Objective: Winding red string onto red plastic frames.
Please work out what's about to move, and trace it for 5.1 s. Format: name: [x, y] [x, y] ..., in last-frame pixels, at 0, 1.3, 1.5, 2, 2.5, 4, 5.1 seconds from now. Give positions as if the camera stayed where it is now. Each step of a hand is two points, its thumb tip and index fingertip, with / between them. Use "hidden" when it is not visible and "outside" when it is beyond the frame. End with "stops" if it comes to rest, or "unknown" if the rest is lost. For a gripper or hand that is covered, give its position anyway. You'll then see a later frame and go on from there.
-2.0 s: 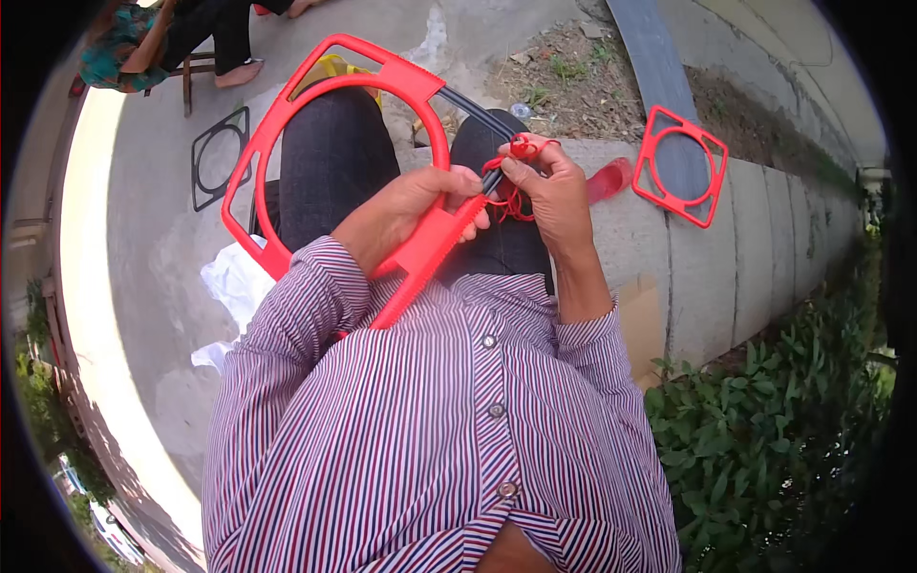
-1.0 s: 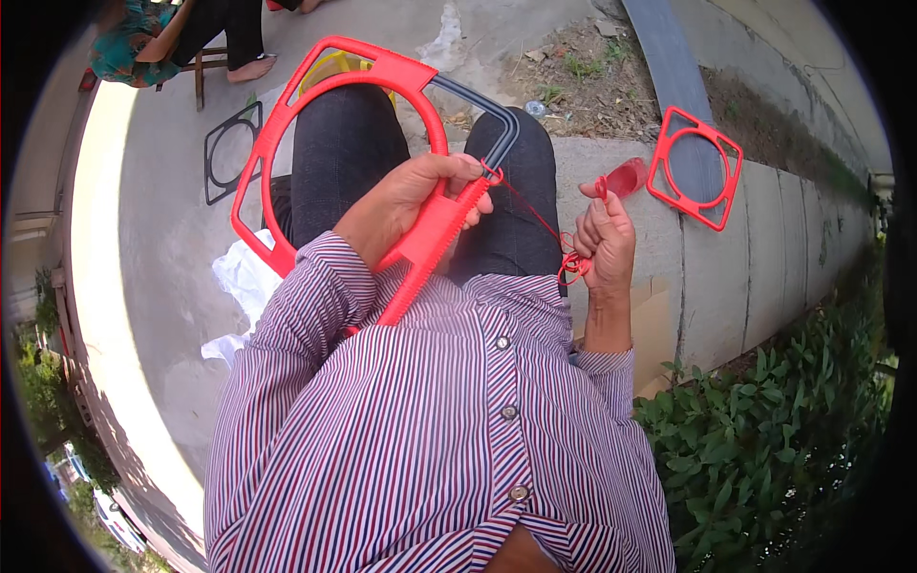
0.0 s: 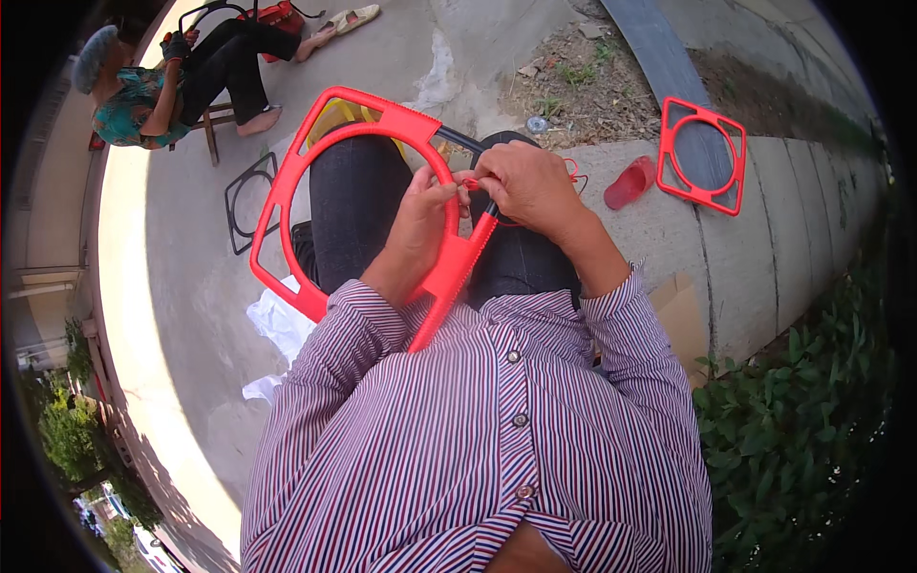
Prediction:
bundle of red string: [480, 183] [699, 423] [734, 423] [518, 216] [559, 220] [524, 217] [505, 157]
left hand: [451, 184]/[454, 161] [476, 177]/[484, 197] [465, 170]/[479, 190] [481, 194]/[486, 202] [470, 193]/[468, 198] [465, 187]/[471, 193] [447, 175]/[483, 180]
right hand: [491, 175]/[493, 172] [724, 455]/[729, 446] [762, 462]/[773, 441] [517, 224]/[517, 218] [560, 229]/[556, 219] [522, 226]/[518, 232] [519, 182]/[530, 174]

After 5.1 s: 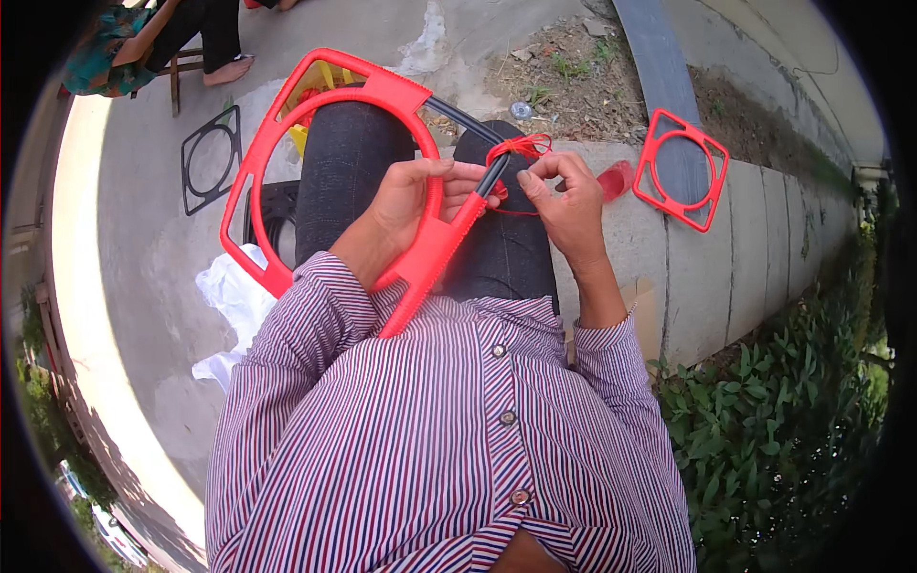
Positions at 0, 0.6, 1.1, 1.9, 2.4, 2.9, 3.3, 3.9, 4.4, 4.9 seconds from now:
bundle of red string: [516, 152] [624, 333] [692, 312] [515, 156] [586, 334] [559, 175] [518, 171] [617, 308] [681, 286] [510, 205]
left hand: [453, 161]/[487, 171] [480, 182]/[480, 192] [478, 173]/[476, 180] [487, 187]/[484, 194] [473, 169]/[472, 175] [460, 165]/[462, 151] [458, 161]/[484, 166] [481, 202]/[487, 182] [477, 190]/[481, 192] [476, 188]/[483, 185]
right hand: [524, 180]/[536, 174] [671, 358]/[658, 334] [735, 311]/[718, 283] [515, 168]/[515, 159] [621, 323]/[608, 322] [572, 168]/[566, 163] [538, 169]/[547, 155] [640, 303]/[630, 295] [728, 292]/[729, 262] [497, 203]/[508, 171]

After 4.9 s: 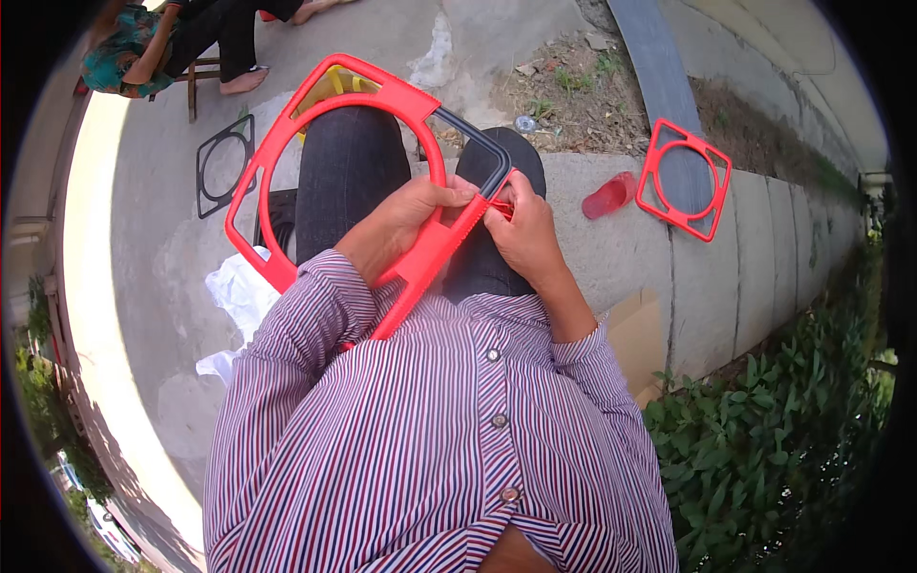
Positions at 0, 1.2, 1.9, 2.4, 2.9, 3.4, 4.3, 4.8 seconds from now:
partly wrapped red and black plastic frame: [361, 192] [355, 194] [364, 194] [363, 192] [361, 192] [366, 188] [343, 177] [343, 177]
bundle of red string: [503, 208] [559, 294] [511, 173] [508, 174] [584, 244] [518, 227] [591, 219] [568, 220]
left hand: [468, 190]/[476, 188] [459, 172]/[474, 184] [455, 163]/[470, 161] [460, 176]/[485, 196] [475, 207]/[486, 198] [476, 199]/[485, 198] [564, 227]/[580, 190] [534, 219]/[531, 215]
right hand: [490, 205]/[500, 174] [586, 273]/[572, 289] [503, 170]/[513, 146] [528, 213]/[534, 214] [630, 241]/[630, 227] [510, 225]/[510, 221] [647, 216]/[636, 202] [545, 218]/[542, 203]

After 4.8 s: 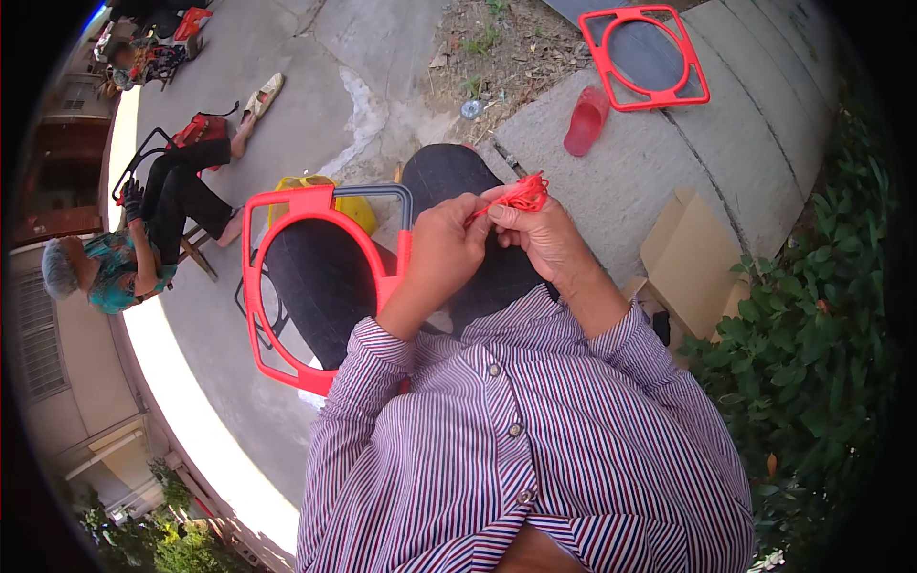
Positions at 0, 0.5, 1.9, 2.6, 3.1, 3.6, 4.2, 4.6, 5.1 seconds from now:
bundle of red string: [521, 195] [522, 192] [535, 198] [531, 190] [522, 215] [516, 176] [526, 194] [509, 197] [519, 202]
left hand: [488, 217]/[486, 214] [489, 219]/[485, 224] [507, 217]/[503, 217] [506, 211]/[502, 208] [511, 220]/[506, 217] [488, 200]/[490, 204] [495, 210]/[496, 215] [491, 209]/[495, 211] [492, 216]/[494, 219]
right hand: [495, 211]/[490, 195] [501, 204]/[499, 196] [513, 204]/[516, 198] [536, 186]/[534, 182] [533, 191]/[528, 195] [546, 156]/[525, 158] [563, 164]/[557, 164] [547, 182]/[530, 193] [559, 180]/[554, 184]

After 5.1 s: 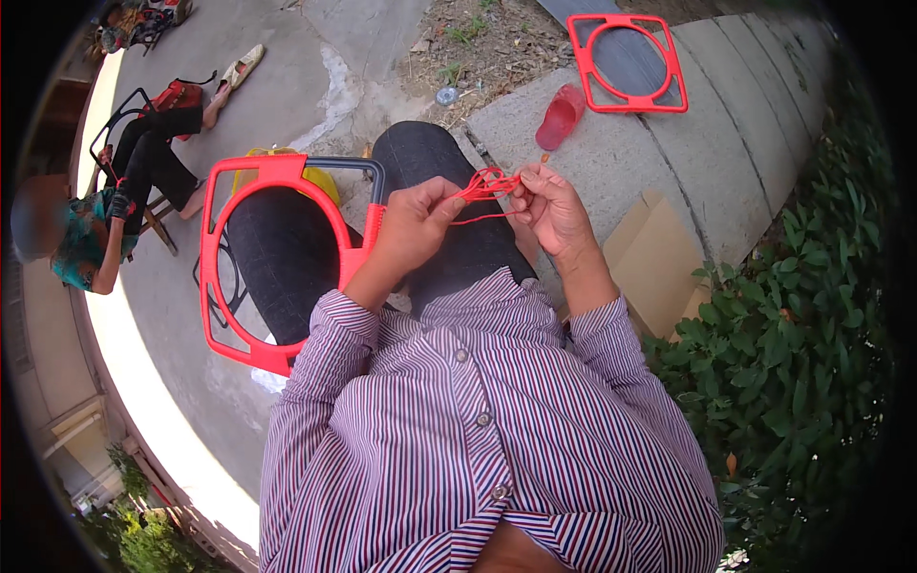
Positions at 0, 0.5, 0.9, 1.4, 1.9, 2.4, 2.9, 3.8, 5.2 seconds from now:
partly wrapped red and black plastic frame: [287, 261] [287, 261] [287, 261] [287, 261] [287, 261] [287, 261] [287, 261] [270, 290] [278, 267]
bundle of red string: [487, 188] [471, 193] [477, 193] [470, 194] [472, 193] [502, 199] [640, 202] [467, 286] [461, 263]
left hand: [459, 199]/[460, 203] [450, 203]/[451, 208] [455, 205]/[457, 208] [443, 202]/[448, 206] [449, 200]/[452, 207] [484, 226]/[487, 211] [311, 214]/[297, 201] [297, 225]/[314, 210] [321, 210]/[338, 196]
right hand: [530, 169]/[525, 173] [578, 192]/[575, 190] [564, 193]/[555, 194] [541, 189]/[537, 190] [575, 209]/[570, 210] [518, 206]/[496, 205] [682, 182]/[673, 180] [447, 306]/[452, 305] [450, 288]/[456, 291]

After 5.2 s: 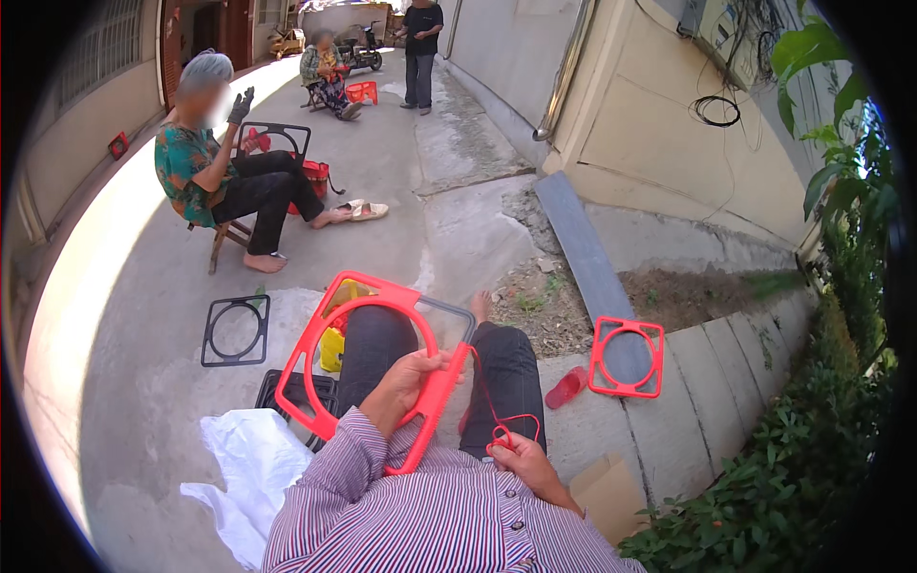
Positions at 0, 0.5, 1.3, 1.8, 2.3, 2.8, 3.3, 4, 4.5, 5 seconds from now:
partly wrapped red and black plastic frame: [375, 367] [408, 335] [462, 372] [481, 395] [486, 389] stops
bundle of red string: [507, 434] [507, 426] [548, 445] [576, 428] [600, 395] [557, 370] [509, 363] [506, 366] [692, 402] [494, 367]
left hand: [442, 355]/[452, 356] [468, 352]/[472, 352] [488, 366]/[483, 372] [489, 382]/[488, 386] [502, 404]/[522, 373] [478, 334]/[482, 336] [492, 361]/[490, 365] [497, 339]/[507, 351] stops
right hand: [493, 447]/[492, 453] [501, 433]/[499, 440] [568, 424]/[562, 431] [605, 393]/[595, 398] [651, 347]/[641, 349] [580, 337]/[573, 342] [533, 348]/[525, 347] [508, 371]/[505, 363] [746, 408]/[743, 401] [521, 375]/[519, 370]

